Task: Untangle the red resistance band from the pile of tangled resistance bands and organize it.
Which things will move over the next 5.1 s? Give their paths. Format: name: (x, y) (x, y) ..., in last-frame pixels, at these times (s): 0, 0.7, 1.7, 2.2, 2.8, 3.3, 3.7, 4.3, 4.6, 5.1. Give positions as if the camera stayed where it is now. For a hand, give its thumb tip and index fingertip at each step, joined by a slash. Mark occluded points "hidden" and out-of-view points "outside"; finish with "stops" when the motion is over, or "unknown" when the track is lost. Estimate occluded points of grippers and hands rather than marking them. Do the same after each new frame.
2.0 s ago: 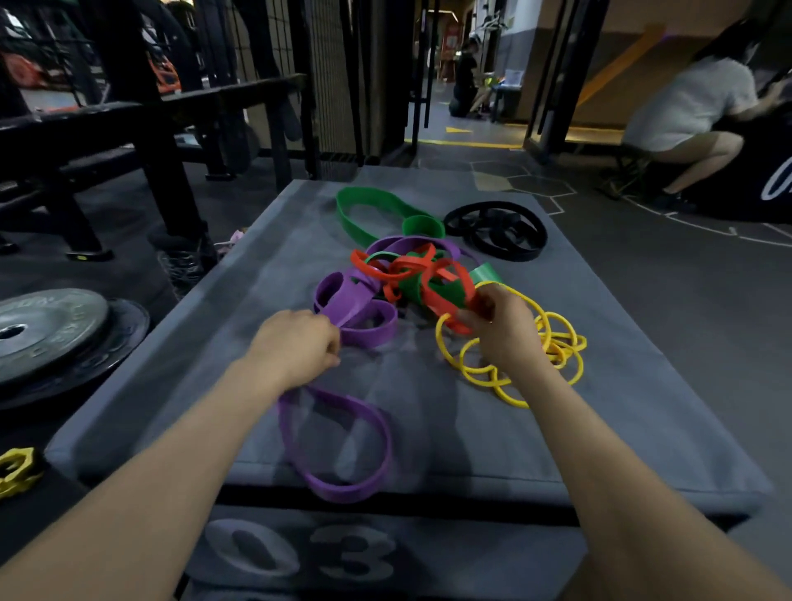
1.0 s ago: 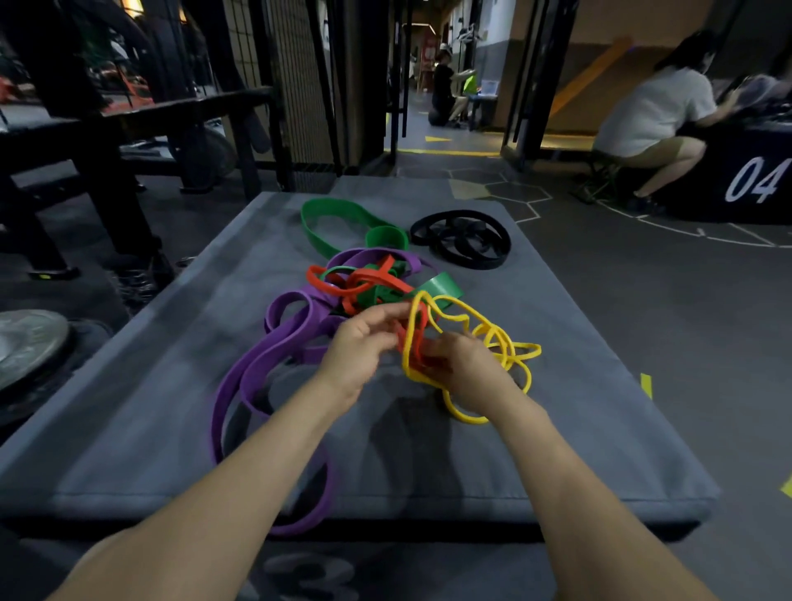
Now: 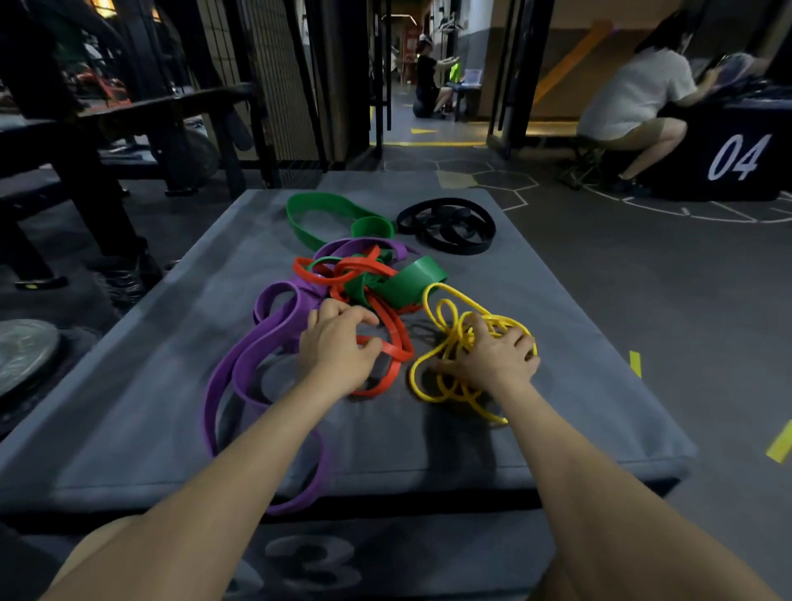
red resistance band: (381, 310) (365, 267) (384, 309) (345, 268) (328, 270) (338, 267) (365, 271) (376, 305) (380, 312) (380, 352)
purple resistance band: (275, 337) (275, 337) (275, 337) (300, 328) (274, 328) (319, 282) (317, 299) (329, 330) (324, 332) (331, 323)
green resistance band: (371, 254) (375, 237) (391, 265) (321, 232) stops
thin yellow resistance band: (468, 347) (523, 239) (490, 272) stops
left hand: (373, 335)/(372, 316) (456, 267)/(459, 245) (371, 302)/(369, 271) (286, 352)/(259, 312) (231, 289)/(223, 276) (299, 264)/(298, 249) (345, 319)/(343, 325) (296, 277)/(291, 272) (299, 263)/(290, 264) (364, 347)/(373, 312)
right hand: (427, 358)/(477, 314) (510, 218)/(518, 217) (430, 279)/(443, 272) (328, 328)/(347, 312) (344, 296)/(354, 278) (354, 250)/(346, 268) (355, 307)/(350, 308) (373, 284)/(377, 277) (372, 285)/(378, 278) (352, 274)/(354, 301)

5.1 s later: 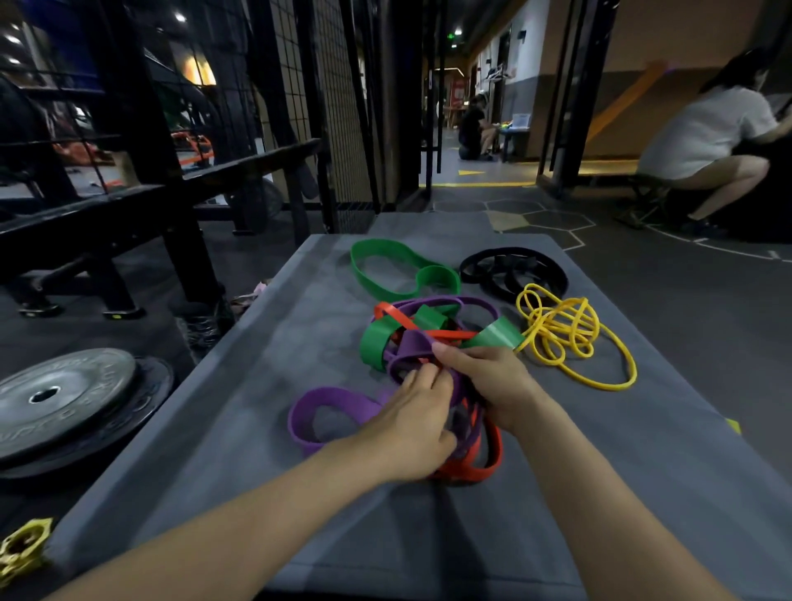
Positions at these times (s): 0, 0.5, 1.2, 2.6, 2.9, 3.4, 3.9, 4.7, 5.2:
red resistance band: (464, 427) (459, 376) (447, 375) (474, 441) (462, 433) (416, 380) (339, 332) (359, 348) (387, 366)
purple resistance band: (396, 378) (423, 390) (418, 376) (407, 411) (397, 404) (339, 263) (271, 389) (267, 395) (212, 415)
green resistance band: (421, 304) (405, 317) (377, 275) (415, 336) (407, 324) (398, 282) (364, 365) (365, 378) (373, 359)
left hand: (445, 420)/(451, 378) (395, 356)/(387, 358) (361, 216)/(376, 230) (424, 355)/(419, 316) (397, 326)/(389, 326) (301, 252)/(293, 236) (272, 427)/(265, 400) (254, 329)/(252, 338) (177, 396)/(174, 407)
right hand: (433, 339)/(430, 365) (459, 343)/(470, 338) (437, 311)/(449, 314) (428, 357)/(433, 338) (413, 296)/(420, 319) (447, 270)/(446, 281) (392, 342)/(366, 344) (409, 328)/(429, 367) (440, 329)/(456, 372)

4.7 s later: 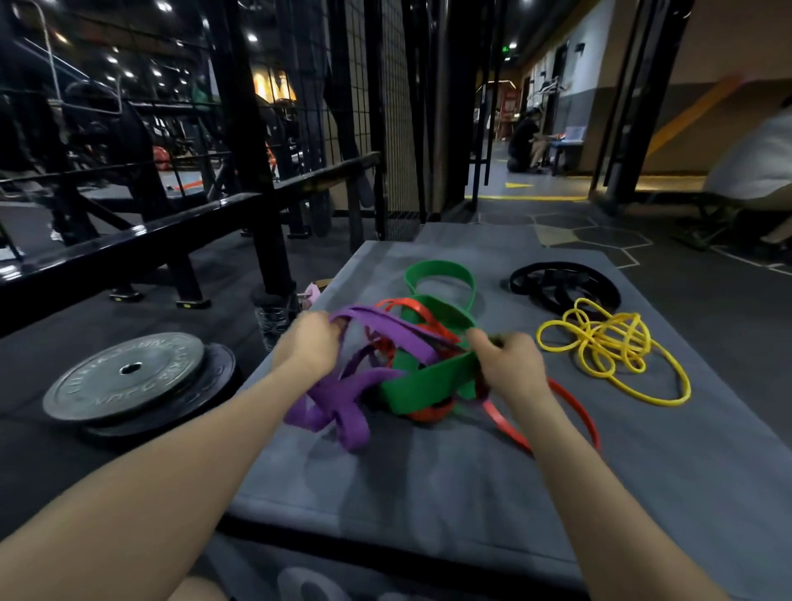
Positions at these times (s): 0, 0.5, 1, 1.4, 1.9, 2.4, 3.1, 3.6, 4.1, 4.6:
red resistance band: (427, 341) (451, 358) (441, 384) (472, 331) (480, 333) (525, 330) (468, 390) (471, 376) (470, 383) (478, 385)
purple resistance band: (353, 372) (309, 384) (332, 393) (333, 386) (347, 369) (391, 331) (360, 342) stops
green resistance band: (436, 366) (443, 349) (431, 343) (448, 336) (451, 322) (482, 319) (466, 372) (430, 354) (444, 354) (447, 337)
left hand: (333, 319)/(329, 328) (269, 370)/(263, 380) (380, 405)/(366, 373) (370, 410)/(347, 356) (344, 358)/(355, 344) (381, 332)/(404, 303) (447, 434)/(436, 402) (364, 333)/(365, 335) (399, 339)/(389, 350) (353, 325)/(349, 334)
right hand: (470, 328)/(488, 363) (497, 332)/(512, 370) (431, 353)/(446, 332) (415, 414)/(438, 343) (468, 331)/(484, 308) (501, 326)/(529, 295) (496, 345)/(508, 362) (470, 359)/(480, 360) (459, 378)/(489, 346) (510, 370)/(529, 343)

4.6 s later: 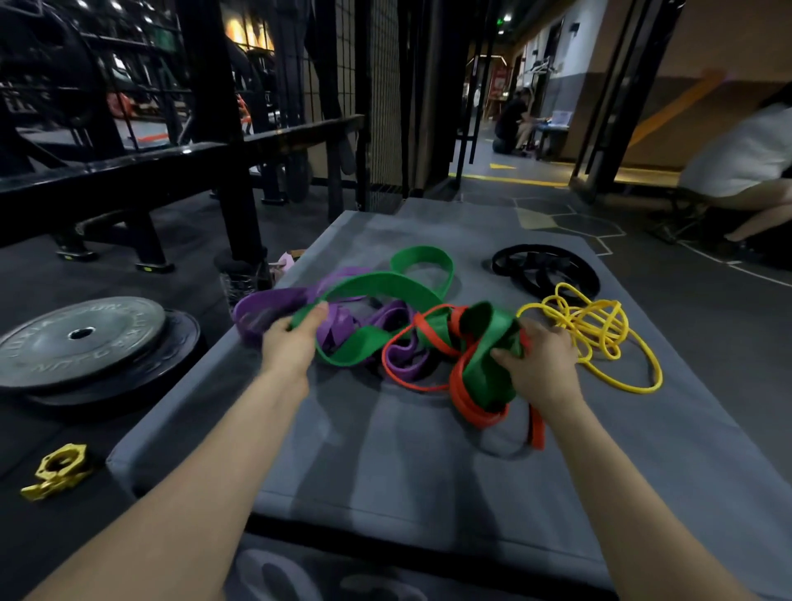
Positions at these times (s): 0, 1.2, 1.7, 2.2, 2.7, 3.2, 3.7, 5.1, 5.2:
red resistance band: (455, 366) (481, 344) (455, 346) (456, 346) (446, 346) (505, 363) stops
purple resistance band: (340, 320) (340, 320) (340, 320) (355, 313) (352, 295) (305, 302) (311, 289) (349, 233) (348, 228)
green resistance band: (427, 316) (415, 320) (429, 363) (442, 357) (429, 340) (446, 349) stops
left hand: (327, 298)/(322, 307) (405, 347)/(391, 314) (397, 389)/(406, 373) (407, 361)/(413, 354) (334, 238)/(347, 251) (272, 327)/(249, 312) (298, 302)/(305, 298) (346, 252)/(343, 247) (354, 253)/(355, 251)
right hand: (492, 353)/(513, 325) (495, 332)/(489, 338) (463, 343)/(496, 365) (480, 325)/(502, 348) (467, 317)/(495, 333) (354, 323)/(372, 316) (315, 279)/(347, 295) (401, 253)/(405, 250) (411, 259)/(414, 255)

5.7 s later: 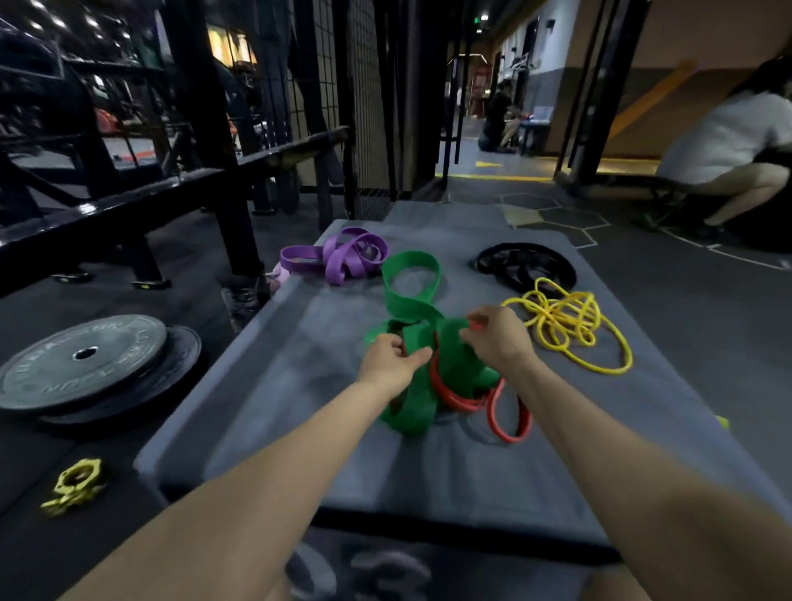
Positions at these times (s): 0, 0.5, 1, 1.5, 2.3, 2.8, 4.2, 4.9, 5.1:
red resistance band: (468, 394) (445, 365) (437, 377) (413, 362) (420, 354) (407, 392) (385, 365) (364, 407) (377, 413)
green resistance band: (423, 344) (421, 335) (416, 336) (383, 351) (380, 355) (409, 345) (446, 351) (435, 346) (407, 345)
left hand: (433, 349)/(405, 345) (399, 349)/(400, 332) (403, 335)/(389, 329) (299, 359)/(265, 356) (375, 337)/(368, 347) (380, 353)/(394, 319) (323, 333)/(320, 312) (352, 389)/(343, 392) (387, 429)/(385, 422)
right hand: (461, 330)/(467, 321) (461, 364)/(449, 332) (461, 369)/(455, 339) (443, 393)/(478, 360) (501, 336)/(494, 328) (448, 366)/(432, 360) (509, 320)/(504, 344) (464, 328)/(468, 315) (437, 351)/(431, 327)

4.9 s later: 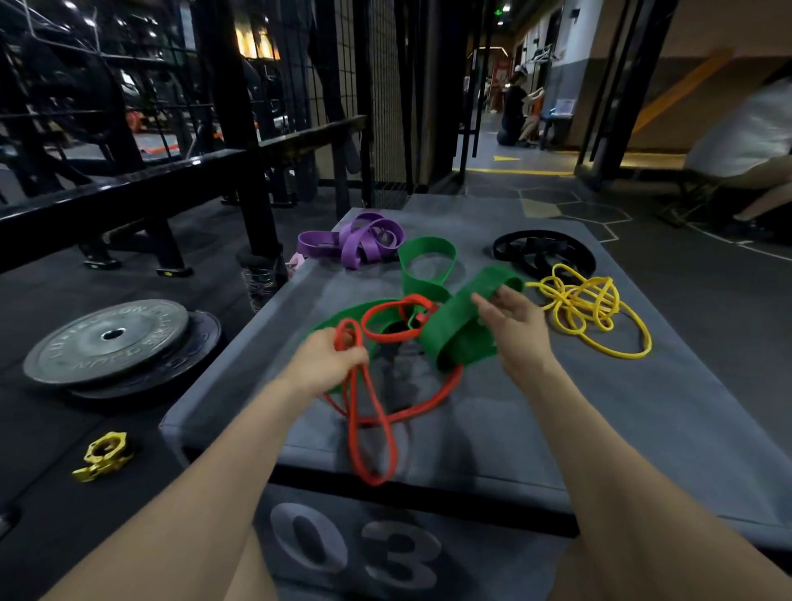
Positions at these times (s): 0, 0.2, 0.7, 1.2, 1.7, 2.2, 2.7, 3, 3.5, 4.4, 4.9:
red resistance band: (377, 378) (390, 384) (403, 383) (412, 402) (522, 361) (523, 396) (479, 351) (483, 348) (409, 324) (399, 196) (379, 262)
green resistance band: (448, 320) (421, 318) (414, 322) (407, 328) (408, 329) (421, 325) (411, 316) (412, 313) (405, 338) (386, 362) (396, 376)
left hand: (366, 358)/(358, 360) (399, 397)/(398, 389) (413, 355)/(374, 312) (407, 422)/(393, 390) (531, 364)/(508, 377) (441, 359)/(459, 350) (460, 356)/(473, 325) (464, 336)/(459, 326) (348, 265)/(340, 270) (350, 262)/(342, 255) (377, 229)/(370, 230)
right hand: (478, 302)/(482, 291) (450, 324)/(445, 302) (470, 341)/(464, 321) (468, 373)/(462, 329) (549, 324)/(537, 313) (490, 328)/(519, 354) (498, 330)/(518, 354) (506, 327)/(536, 350) (513, 330)/(515, 328) (440, 243)/(449, 250) (405, 225)/(405, 215)

